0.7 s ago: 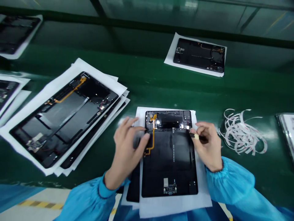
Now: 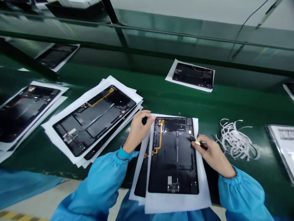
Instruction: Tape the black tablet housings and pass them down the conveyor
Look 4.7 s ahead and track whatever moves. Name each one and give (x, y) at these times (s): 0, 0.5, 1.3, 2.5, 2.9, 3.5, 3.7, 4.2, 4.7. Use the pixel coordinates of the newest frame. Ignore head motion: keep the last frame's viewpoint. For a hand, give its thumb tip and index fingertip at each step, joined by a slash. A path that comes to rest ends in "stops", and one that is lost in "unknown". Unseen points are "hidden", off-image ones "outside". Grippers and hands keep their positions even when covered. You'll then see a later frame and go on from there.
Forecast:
black tablet housing on white sheet: (173, 155) (172, 154) (132, 66) (120, 64) stops
black tablet housing on white sheet: (193, 75) (193, 75) (193, 75) (169, 154) (168, 157) stops
black tweezers with cream band: (199, 144) (214, 136) (202, 130) (204, 138) (216, 144) (206, 145) (207, 145) (208, 147) (203, 143)
left hand: (153, 118)/(151, 121) (138, 170)/(140, 149) (155, 62)/(152, 59) unknown
right hand: (192, 142)/(198, 148) (200, 134)/(209, 145) (197, 127)/(194, 128) (186, 138)/(188, 142) (211, 137)/(201, 140) (194, 141)/(194, 140) (195, 141)/(194, 140) (195, 141)/(195, 141) (191, 139)/(191, 140)

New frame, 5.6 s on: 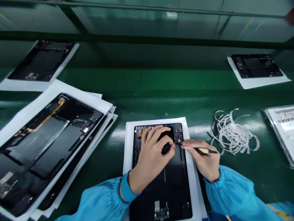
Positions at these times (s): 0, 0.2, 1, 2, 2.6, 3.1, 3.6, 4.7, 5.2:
black tweezers with cream band: (200, 149) (200, 150) (206, 149) (194, 150) (191, 146) (197, 187) outside outside (196, 166)
white tape backing strip: hidden hidden hidden hidden hidden hidden (162, 218) (169, 207) (177, 164)
left hand: (170, 143)/(171, 147) (170, 143)/(172, 147) (172, 142)/(172, 147) (172, 142)/(174, 145) (167, 142)/(170, 138) (158, 175)/(163, 178) outside outside unknown
right hand: (185, 146)/(185, 147) (185, 147)/(183, 147) (191, 146)/(191, 146) (186, 149)/(181, 149) (184, 146)/(180, 148) (190, 180)/(178, 169) outside outside (202, 156)/(193, 151)

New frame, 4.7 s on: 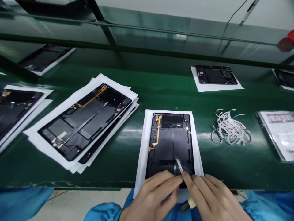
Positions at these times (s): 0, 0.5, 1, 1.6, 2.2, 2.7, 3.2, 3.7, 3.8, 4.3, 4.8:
black tweezers with cream band: (189, 204) (200, 145) (248, 144) (186, 135) (182, 137) (181, 138) (180, 137) (180, 137) (180, 138) (183, 137) (188, 136)
white tape backing strip: (180, 166) (184, 143) hidden hidden hidden hidden hidden hidden hidden hidden hidden
right hand: (195, 192)/(182, 177) (205, 137)/(198, 135) (230, 141)/(226, 135) (177, 137)/(179, 140) (179, 135)/(176, 138) (180, 135)/(175, 138) (180, 136)/(175, 138) (179, 136)/(175, 137) (179, 136)/(175, 138) (180, 134)/(179, 125) (182, 132)/(183, 127)

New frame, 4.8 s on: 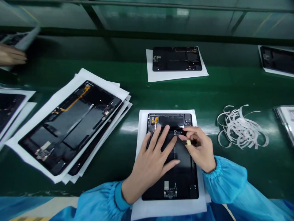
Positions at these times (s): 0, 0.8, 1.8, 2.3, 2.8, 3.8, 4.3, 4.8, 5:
black tablet housing on white sheet: (170, 155) (169, 154) (170, 155) (170, 155) (170, 155) (163, 41) (157, 53) stops
black tablet housing on white sheet: (177, 59) (177, 59) (177, 59) (177, 59) (177, 59) (177, 59) (96, 44) outside hidden
black tweezers with cream band: (190, 142) (190, 142) (180, 133) (200, 130) (200, 129) hidden hidden (131, 20) outside
left hand: (178, 157)/(176, 137) (174, 152)/(168, 127) (173, 151)/(168, 133) (174, 152)/(173, 135) (140, 162)/(141, 166) (136, 120)/(137, 112) (141, 122)/(147, 116) (140, 120)/(146, 114) (133, 122)/(138, 115)
right hand: (183, 137)/(183, 131) (179, 139)/(177, 140) (180, 133)/(173, 131) (197, 126)/(194, 122) (193, 128)/(198, 134) (199, 19)/(203, 16) (153, 50)/(158, 49) (122, 21)/(129, 18) outside

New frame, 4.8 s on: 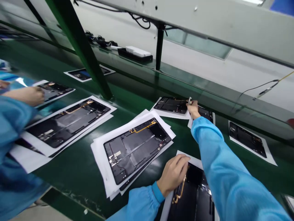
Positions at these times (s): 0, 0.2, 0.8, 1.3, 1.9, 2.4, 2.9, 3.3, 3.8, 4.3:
black tablet housing on white sheet: (172, 105) (183, 99) outside (182, 215) (189, 216) (187, 215) (188, 214) (189, 213) (191, 213) (193, 214)
black tweezers with cream band: (190, 101) (202, 96) hidden outside (231, 211) (232, 213) (228, 213) (229, 214) (237, 210) (198, 187)
left hand: (186, 162)/(191, 159) (186, 163)/(191, 159) outside (177, 202)/(172, 185) (209, 192)/(209, 193) (202, 189)/(203, 193) (201, 189)/(204, 192) (202, 189)/(204, 193) (204, 190)/(209, 186) outside/(191, 218)
right hand: (186, 101)/(188, 99) (200, 99)/(203, 91) unknown

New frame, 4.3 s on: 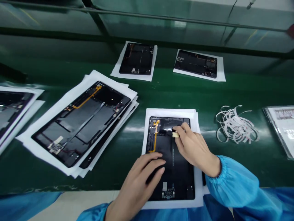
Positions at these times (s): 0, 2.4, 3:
black tweezers with cream band: (175, 134) (254, 144) (185, 144)
left hand: (159, 167)/(164, 162) (162, 211)/(171, 207) (172, 200)/(174, 175)
right hand: (177, 136)/(173, 133) (243, 143)/(237, 135) (176, 146)/(175, 148)

